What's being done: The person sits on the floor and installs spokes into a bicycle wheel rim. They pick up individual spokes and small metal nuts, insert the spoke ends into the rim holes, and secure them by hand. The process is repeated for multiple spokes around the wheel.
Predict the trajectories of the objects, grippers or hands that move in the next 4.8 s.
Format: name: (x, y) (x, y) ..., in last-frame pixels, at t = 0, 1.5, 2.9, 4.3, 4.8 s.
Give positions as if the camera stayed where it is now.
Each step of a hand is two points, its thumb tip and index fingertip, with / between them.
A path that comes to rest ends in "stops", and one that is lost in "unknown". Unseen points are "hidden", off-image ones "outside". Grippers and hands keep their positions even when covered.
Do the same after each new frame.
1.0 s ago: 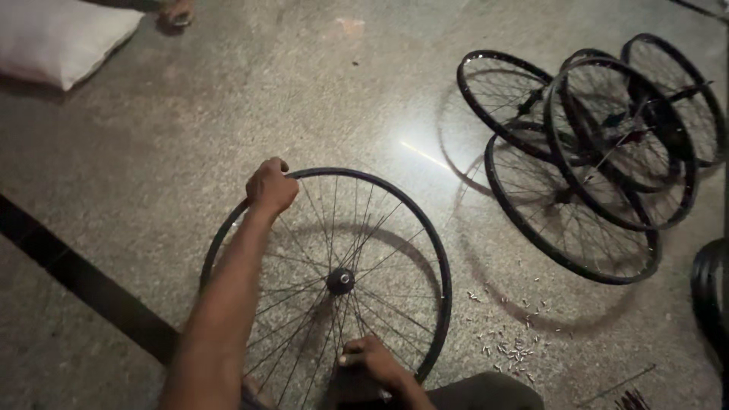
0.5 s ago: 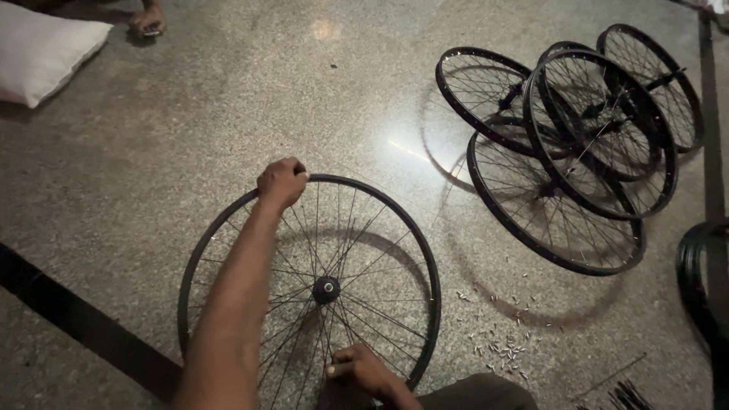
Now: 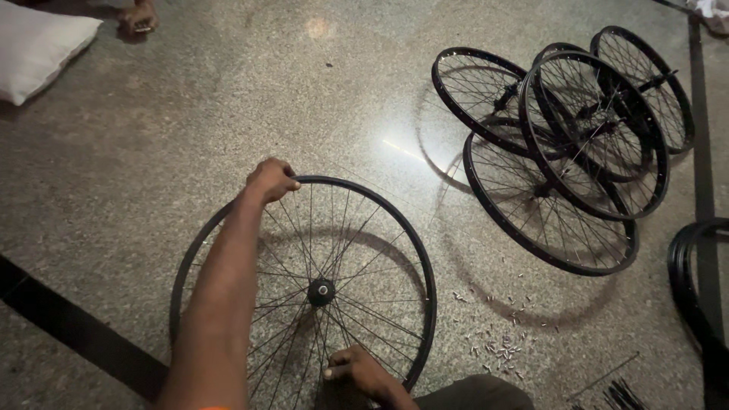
black spoked bicycle wheel: (320, 293) (323, 290) (322, 283) (320, 281) (330, 281)
left hand: (299, 187)/(292, 180) (225, 217)/(228, 194) (193, 275)/(184, 255) (193, 348)/(196, 338) (341, 400)/(331, 387)
right hand: (328, 376)/(341, 379) (344, 373)/(346, 374) (345, 362)/(350, 366) (346, 364)/(342, 361) (349, 367)/(353, 363)

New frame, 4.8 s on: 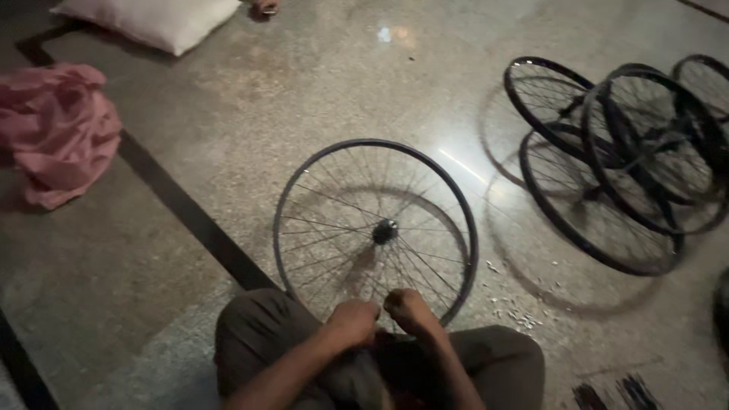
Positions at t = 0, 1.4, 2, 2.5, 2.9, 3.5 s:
left hand: (377, 330)/(369, 319) (355, 343)/(355, 337) (355, 346)/(349, 340) (389, 305)/(389, 297) (394, 320)/(391, 316) (409, 331)/(404, 323)
right hand: (388, 305)/(391, 305) (381, 312)/(383, 314) (384, 312)/(384, 314) (380, 309)/(383, 312) (446, 281)/(444, 274) (483, 278)/(478, 271)

